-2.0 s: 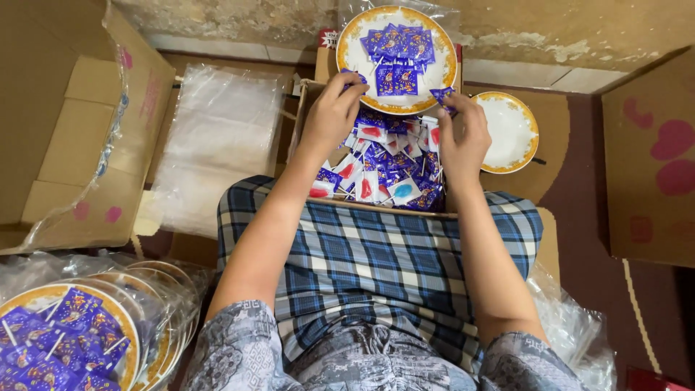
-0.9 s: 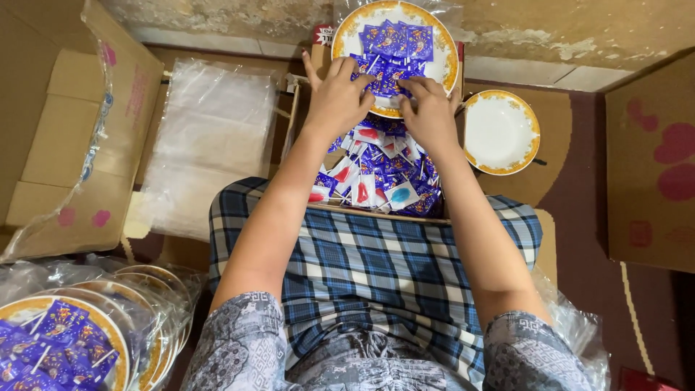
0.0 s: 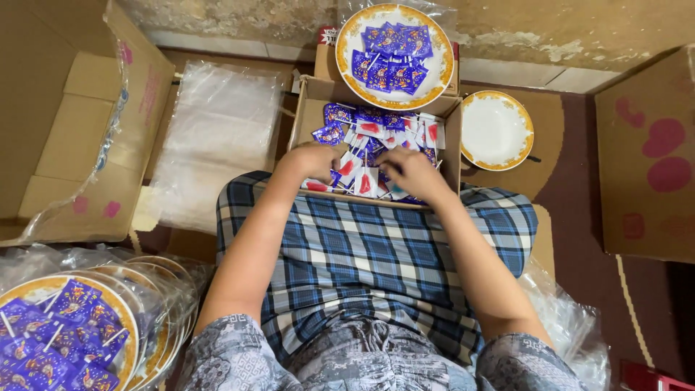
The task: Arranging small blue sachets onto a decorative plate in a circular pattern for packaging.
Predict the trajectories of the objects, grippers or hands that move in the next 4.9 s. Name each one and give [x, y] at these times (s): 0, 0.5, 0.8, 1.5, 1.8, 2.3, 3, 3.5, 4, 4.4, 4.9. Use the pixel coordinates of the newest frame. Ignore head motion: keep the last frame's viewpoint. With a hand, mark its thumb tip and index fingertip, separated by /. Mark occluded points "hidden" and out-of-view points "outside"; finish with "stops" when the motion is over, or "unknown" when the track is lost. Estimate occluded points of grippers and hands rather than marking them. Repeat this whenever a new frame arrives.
blue lollipop sachet: hidden [333, 157] [336, 138] [337, 126] [350, 106] [359, 76] [360, 64] stops
blue lollipop sachet: hidden hidden [383, 171] [396, 158] [420, 126] [441, 84] [426, 76] stops
left hand: [328, 184]/[335, 172] [339, 164]/[342, 157] [340, 145]/[338, 137] [339, 150]/[348, 110] [355, 128]/[357, 89] [368, 91]/[363, 64] [360, 72]/[364, 50] [322, 120]/[332, 112] [348, 173]/[361, 161] [345, 173]/[348, 168] [344, 157]/[343, 155]
right hand: [384, 167]/[378, 164] [366, 193]/[367, 168] [377, 184]/[378, 154] [396, 166]/[395, 153] [433, 135]/[432, 128] [441, 99]/[451, 78] [418, 86]/[420, 76] [425, 124]/[429, 114] [402, 177]/[392, 146] [398, 174]/[397, 148] [422, 144]/[420, 142]

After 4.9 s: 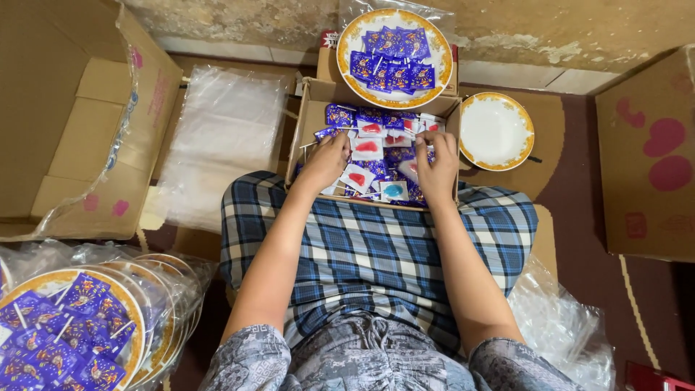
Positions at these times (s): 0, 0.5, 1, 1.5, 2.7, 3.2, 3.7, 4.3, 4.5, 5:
blue sachet with red lollipop: hidden hidden hidden [331, 136] [354, 73] [363, 58] [359, 49] [369, 67] [366, 60] [367, 48]
blue lollipop sachet: hidden hidden hidden [391, 163] [421, 88] [407, 76] [407, 39] [411, 46] [407, 48] [399, 31]
left hand: [346, 154]/[345, 152] [343, 147]/[345, 144] [336, 144]/[334, 144] [339, 146]/[338, 153] [337, 75]/[334, 77] [347, 63]/[347, 61] [360, 63]/[356, 68] [367, 75]/[368, 64] [362, 76]/[366, 69] [356, 59]/[361, 56]
right hand: [421, 140]/[419, 138] [395, 171]/[403, 152] [396, 175]/[397, 158] [400, 177]/[390, 161] [435, 119]/[436, 114] [421, 79]/[419, 79] [419, 60]/[417, 60] [402, 74]/[404, 68] [407, 72]/[405, 70] [417, 58]/[409, 55]

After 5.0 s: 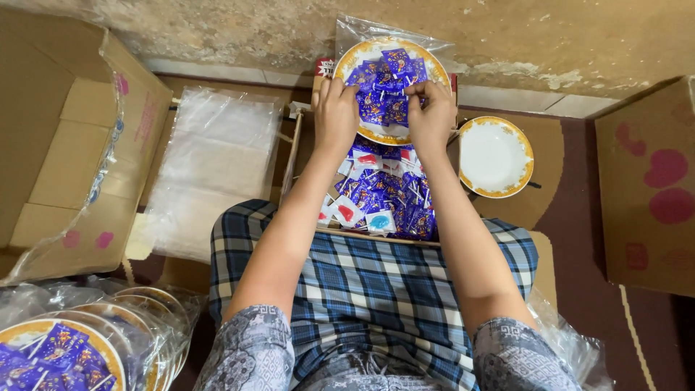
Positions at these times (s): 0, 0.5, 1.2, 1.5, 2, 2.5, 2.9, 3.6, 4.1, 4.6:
blue sachet with red lollipop: hidden hidden [350, 212] [352, 198] [352, 180] [329, 160] [335, 113] [352, 107] [351, 101] [353, 98]
blue lollipop sachet: hidden hidden hidden hidden [390, 196] [425, 167] [407, 130] [408, 115] [416, 112] [421, 111]
left hand: [353, 95]/[357, 91] [351, 108]/[355, 98] [348, 218]/[343, 202] [351, 204]/[344, 193] [345, 184]/[346, 179] [329, 176]/[326, 143] [335, 115]/[322, 110] [348, 123]/[357, 122] [342, 125]/[345, 105] [338, 186]/[338, 157]
right hand: [415, 95]/[408, 93] [401, 117]/[408, 118] [401, 199]/[405, 194] [390, 213]/[398, 192] [391, 209]/[380, 190] [426, 175]/[425, 172] [410, 141]/[407, 135] [401, 133]/[400, 125] [409, 133]/[406, 117] [394, 194]/[398, 172]

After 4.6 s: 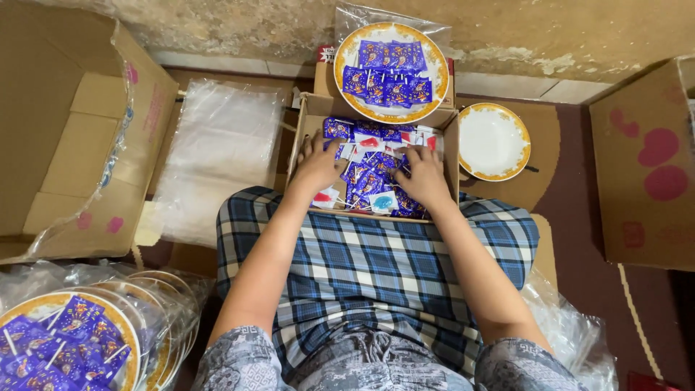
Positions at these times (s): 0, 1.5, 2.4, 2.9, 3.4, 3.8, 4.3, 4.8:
blue lollipop sachet: hidden [336, 167] [345, 102] [351, 77] stops
blue lollipop sachet: hidden [394, 166] [444, 97] [433, 84] [430, 86] [424, 87] stops
blue lollipop sachet: hidden hidden hidden hidden hidden hidden [334, 168] [335, 143]
left hand: [341, 167]/[340, 139] [346, 186]/[341, 157] [352, 102]/[352, 93] [361, 85]/[353, 66] [355, 84]/[344, 56] [333, 151]/[341, 141] [332, 178]/[337, 156] [331, 156]/[335, 143]
right hand: [395, 174]/[399, 152] [393, 170]/[392, 159] [443, 95]/[445, 91] [427, 92]/[434, 76] [425, 93]/[429, 77] [418, 141]/[417, 137] [393, 181]/[395, 166] [401, 168]/[403, 165]

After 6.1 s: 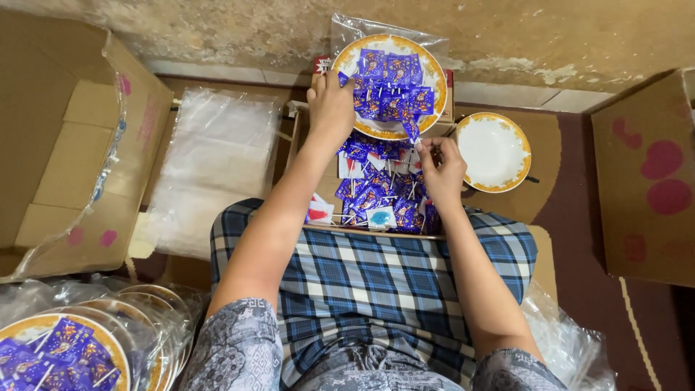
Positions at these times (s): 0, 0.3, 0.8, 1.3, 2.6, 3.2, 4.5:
blue lollipop sachet: [344, 80] [351, 80] [350, 72] stops
blue lollipop sachet: [410, 124] [419, 107] [419, 97] [421, 73] stops
blue lollipop sachet: hidden hidden hidden hidden hidden [348, 183] [364, 113]
blue lollipop sachet: hidden hidden hidden hidden hidden [413, 188] [406, 115]
left hand: [340, 102]/[352, 79] [345, 86]/[354, 77] [346, 85]/[346, 91] [356, 99]/[354, 90] [353, 195]/[348, 194] [354, 188]/[345, 175] [365, 118]/[360, 104]
right hand: [421, 145]/[424, 147] [427, 136]/[431, 141] [430, 111]/[431, 114] [419, 93]/[428, 94] [386, 206]/[386, 201] [410, 186]/[409, 187] [409, 127]/[399, 116]

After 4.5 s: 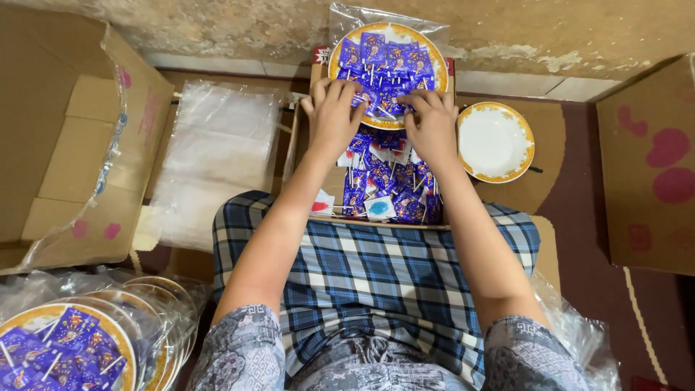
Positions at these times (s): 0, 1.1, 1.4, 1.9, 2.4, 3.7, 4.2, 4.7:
blue lollipop sachet: [364, 101] [366, 113] [370, 119] [359, 108] [363, 101] stops
blue lollipop sachet: [406, 102] [423, 90] [413, 95] [412, 114] [420, 110] [404, 101] stops
left hand: [364, 105]/[360, 92] [371, 126]/[363, 105] [362, 130]/[363, 112] [339, 110]/[349, 104] [342, 98]/[355, 93] [362, 115]/[364, 91] [348, 195]/[344, 186] [355, 201]/[353, 196]
right hand: [409, 114]/[399, 103] [437, 96]/[423, 92] [414, 103]/[406, 97] [414, 123]/[408, 122] [439, 117]/[431, 117] [420, 106]/[407, 90] [406, 186]/[404, 177] [391, 193]/[393, 187]

